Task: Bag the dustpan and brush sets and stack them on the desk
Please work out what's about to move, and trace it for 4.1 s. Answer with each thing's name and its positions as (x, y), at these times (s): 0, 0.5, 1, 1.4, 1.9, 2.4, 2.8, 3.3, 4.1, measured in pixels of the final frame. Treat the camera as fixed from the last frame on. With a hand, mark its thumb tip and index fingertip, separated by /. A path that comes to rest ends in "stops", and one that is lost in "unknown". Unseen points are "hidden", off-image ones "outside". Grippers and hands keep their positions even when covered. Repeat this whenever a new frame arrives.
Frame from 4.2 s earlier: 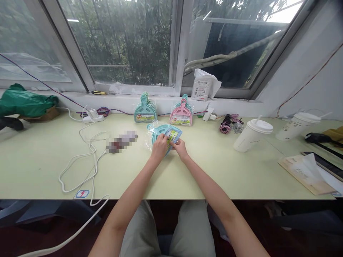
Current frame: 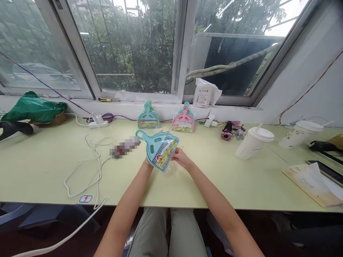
teal dustpan and brush set in clear bag: (160, 148) (173, 136) (176, 137) (175, 138) (166, 138) (171, 143) (177, 137) (175, 137) (148, 123)
left hand: (156, 138)/(164, 133) (155, 138)/(168, 139) (172, 146)/(169, 140) (172, 146)/(169, 141) (162, 144)/(161, 139) (168, 150)/(169, 144) (170, 147)/(162, 135) (163, 144)/(161, 138) (143, 141)/(136, 136)
right hand: (168, 154)/(167, 151) (177, 144)/(178, 142) (179, 144)/(180, 143) (178, 145)/(179, 144) (180, 148)/(179, 139) (182, 146)/(182, 144) (186, 145)/(190, 141) (183, 147)/(188, 140) (158, 130)/(158, 126)

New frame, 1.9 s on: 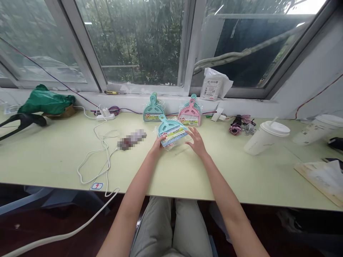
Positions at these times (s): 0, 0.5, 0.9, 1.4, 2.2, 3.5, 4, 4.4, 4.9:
teal dustpan and brush set in clear bag: (172, 131) (177, 136) (183, 131) (181, 130) (153, 116) (153, 112) stops
pink dustpan and brush set: (190, 114) (190, 114) (190, 114) (190, 114) (190, 114) (188, 114) (179, 130) (172, 139) (178, 134)
colorful paper label: (189, 120) (189, 120) (189, 120) (189, 120) (189, 120) (187, 119) (179, 137) (173, 147) (182, 141)
clear plastic bag: (190, 114) (190, 114) (190, 114) (190, 114) (190, 114) (188, 114) (179, 130) (172, 139) (177, 134)
left hand: (167, 136)/(167, 132) (174, 143)/(175, 137) (176, 140)/(168, 128) (169, 137)/(166, 131) (148, 134)/(142, 129) (153, 135)/(155, 132) (160, 132)/(160, 130) (169, 139)/(170, 137) (170, 135)/(173, 132)
right hand: (185, 141)/(185, 132) (188, 139)/(188, 137) (192, 139)/(196, 135) (189, 140)/(194, 133) (163, 123)/(164, 119) (196, 121)/(200, 121) (190, 134)/(190, 135) (183, 144)/(182, 143) (185, 141)/(188, 138)

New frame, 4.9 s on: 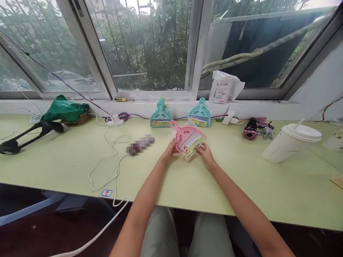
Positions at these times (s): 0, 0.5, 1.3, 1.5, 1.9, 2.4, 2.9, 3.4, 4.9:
pink dustpan and brush set: (188, 139) (188, 145) (192, 143) (188, 144) (181, 142) (193, 156) (194, 155) (194, 152) (198, 153)
colorful paper label: (193, 146) (194, 148) (197, 146) (195, 146) (221, 142) stops
clear plastic bag: (187, 139) (175, 137) (132, 139) stops
left hand: (180, 140)/(182, 137) (169, 136)/(172, 137) (172, 138)/(174, 135) (182, 140)/(182, 138) (172, 137)/(174, 136) (189, 144)/(193, 147) (189, 144)/(193, 141) (186, 145)/(190, 138) (188, 152)/(188, 156)
right hand: (196, 146)/(198, 143) (197, 147)/(198, 143) (199, 147)/(201, 143) (196, 147)/(197, 146) (214, 142)/(210, 148) (197, 145)/(196, 149) (194, 144)/(197, 149) (196, 142)/(198, 145) (194, 151)/(195, 149)

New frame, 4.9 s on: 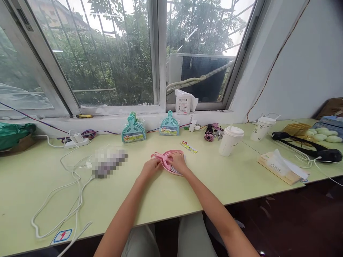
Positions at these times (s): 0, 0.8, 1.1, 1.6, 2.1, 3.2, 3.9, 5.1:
pink dustpan and brush set: (170, 161) (171, 164) (171, 163) (170, 163) (155, 154) (149, 153) (157, 153) (163, 149)
colorful paper label: (189, 147) (189, 147) (189, 147) (189, 147) (188, 147) (173, 149) (161, 158) (167, 152)
left hand: (161, 163)/(162, 166) (158, 165)/(162, 164) (158, 165)/(161, 165) (157, 158)/(155, 148) (153, 155)/(148, 155) (148, 154)/(144, 150) (156, 159)/(152, 151) (120, 160)/(123, 154)
right hand: (167, 160)/(168, 158) (164, 162)/(163, 163) (165, 162)/(166, 165) (165, 159)/(165, 160) (184, 151)/(186, 147) (173, 151)/(172, 146) (157, 161)/(158, 151) (168, 154)/(169, 152)

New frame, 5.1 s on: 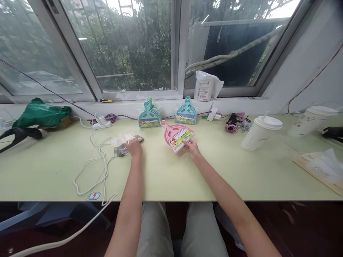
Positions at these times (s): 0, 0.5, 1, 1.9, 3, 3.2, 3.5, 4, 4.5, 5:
pink dustpan and brush set: (177, 136) (181, 135) (179, 143) (175, 137) (177, 132) (178, 132) (172, 134) (172, 135) (170, 135) (166, 141)
clear plastic bag: (122, 140) (155, 136) (155, 135) (163, 123) (172, 127) (174, 126) (167, 130) (168, 131) (169, 134) (165, 141)
left hand: (136, 142)/(138, 137) (151, 142)/(157, 142) (155, 144)/(156, 144) (161, 136)/(156, 130) (175, 141)/(167, 131) (168, 137)/(158, 129) (170, 141)/(169, 140) (168, 142)/(172, 137) (174, 145)/(178, 138) (173, 145)/(175, 134)
right hand: (183, 141)/(184, 139) (186, 140)/(187, 138) (186, 144)/(186, 142) (179, 142)/(180, 140) (182, 140)/(184, 136) (182, 139)/(183, 136) (175, 143)/(177, 139) (177, 142)/(178, 139) (176, 143)/(177, 139) (173, 146)/(173, 141)

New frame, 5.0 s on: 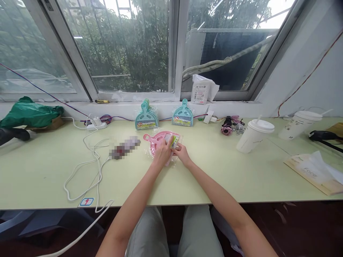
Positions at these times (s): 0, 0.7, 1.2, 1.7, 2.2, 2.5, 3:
pink dustpan and brush set: (163, 143) (174, 133) (174, 132) (165, 136) (168, 140) (171, 140) (171, 135)
colorful paper label: (173, 143) (179, 139) (178, 139) (169, 142) stops
clear plastic bag: (162, 143) (174, 133) (174, 133) (166, 139) (168, 141) (171, 141) (171, 136)
left hand: (170, 147)/(173, 137) (172, 142)/(172, 138) (171, 141)/(171, 136) (164, 143)/(164, 138) (164, 146)/(166, 143) (168, 146)/(169, 145) (160, 145)/(158, 139)
right hand: (170, 148)/(170, 144) (180, 141)/(181, 138) (180, 141)/(181, 138) (182, 141)/(181, 141) (181, 142)/(179, 143) (181, 144)/(184, 137) (178, 144)/(183, 140)

